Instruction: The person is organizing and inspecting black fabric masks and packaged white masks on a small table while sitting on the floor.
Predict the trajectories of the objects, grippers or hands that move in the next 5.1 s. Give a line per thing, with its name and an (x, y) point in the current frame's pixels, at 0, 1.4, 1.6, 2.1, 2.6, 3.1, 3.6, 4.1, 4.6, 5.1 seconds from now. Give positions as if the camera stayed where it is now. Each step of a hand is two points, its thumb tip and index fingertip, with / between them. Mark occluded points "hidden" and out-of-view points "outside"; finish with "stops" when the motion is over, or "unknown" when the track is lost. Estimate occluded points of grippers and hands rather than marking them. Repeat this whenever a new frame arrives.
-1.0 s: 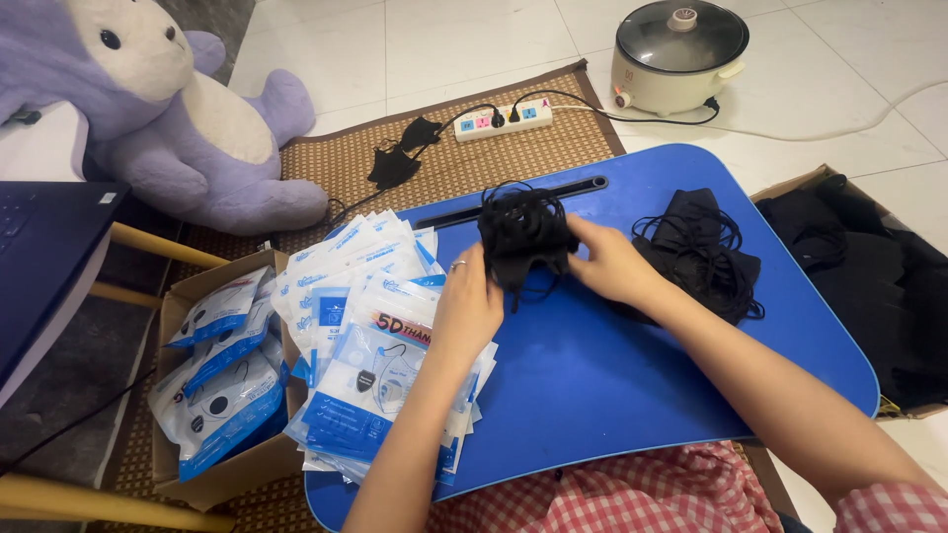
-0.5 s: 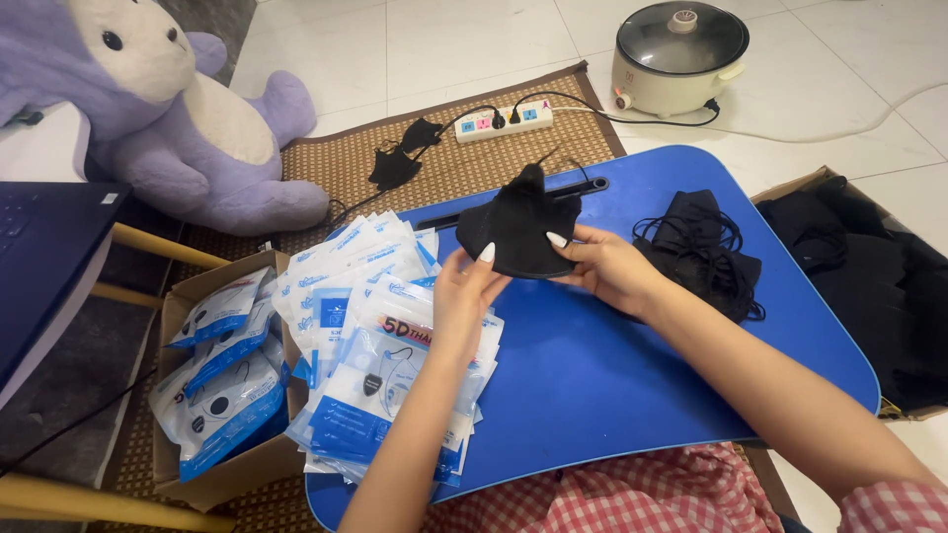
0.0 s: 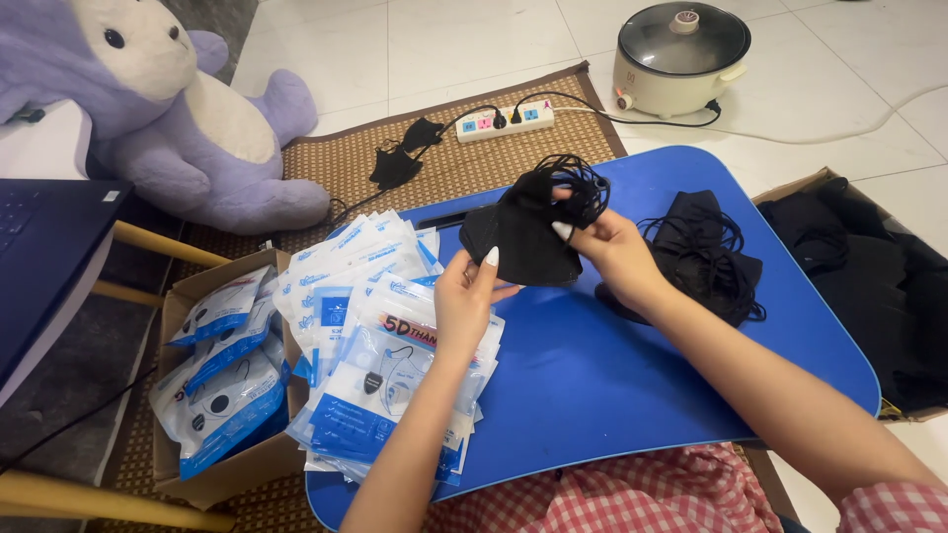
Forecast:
stack of black fabric masks: (524, 237) (600, 175) (620, 167) (594, 180) (538, 234) (537, 245) (561, 222) (525, 256) (534, 243) (532, 258)
blue and white plastic mask pouch: (388, 372) (444, 229) (540, 252) (531, 246) (494, 225) (483, 226) (485, 238) (476, 225) (477, 242) (474, 230)
left hand: (495, 255)/(495, 243) (426, 256)/(420, 250) (507, 326)/(509, 313) (530, 293)/(533, 277) (515, 270)/(515, 261) (483, 248)/(484, 239) (511, 274)/(512, 264) (499, 263)/(492, 261) (512, 268)/(514, 270) (478, 255)/(484, 259)
right hand: (544, 225)/(541, 211) (607, 192)/(601, 191) (624, 183)/(618, 184) (603, 195)/(595, 198) (544, 246)/(540, 236) (552, 261)/(544, 251) (579, 230)/(570, 222) (544, 268)/(534, 261) (538, 248)/(535, 241) (541, 279)/(535, 252)

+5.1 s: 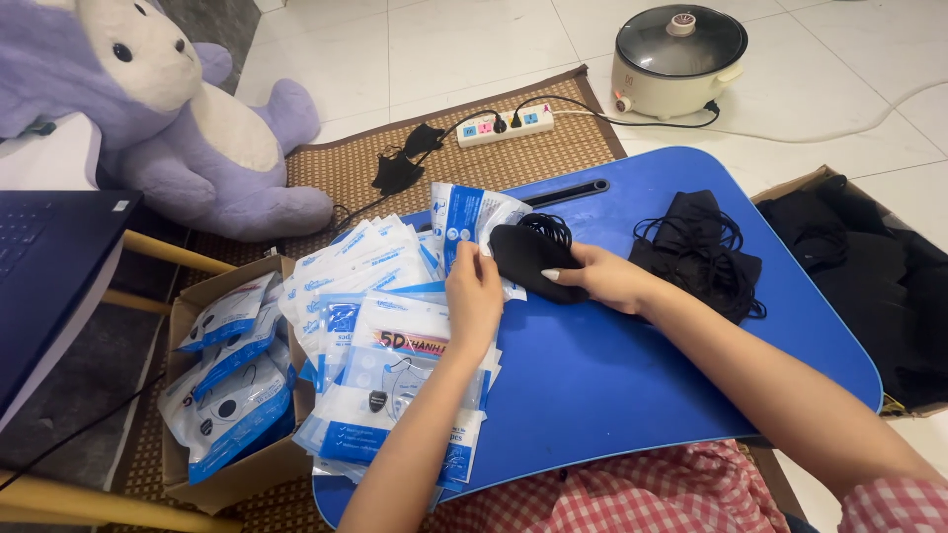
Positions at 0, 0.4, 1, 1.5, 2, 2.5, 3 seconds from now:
stack of black fabric masks: (535, 259) (551, 249) (545, 255) hidden hidden hidden hidden
blue and white plastic mask pouch: (477, 232) (493, 225) (505, 236) (523, 244) (522, 237) (487, 206) (513, 203)
left hand: (482, 257)/(487, 261) (519, 262)/(514, 263) (530, 269)/(524, 279) (522, 291)/(526, 235) (513, 274)/(523, 225) (437, 231)/(442, 219) (517, 254)/(508, 234)
right hand: (544, 279)/(538, 253) (548, 257)/(543, 230) (527, 281)/(522, 245) (544, 239)/(556, 233) (557, 250)/(554, 258) (555, 233)/(601, 158) (560, 224)/(552, 239)

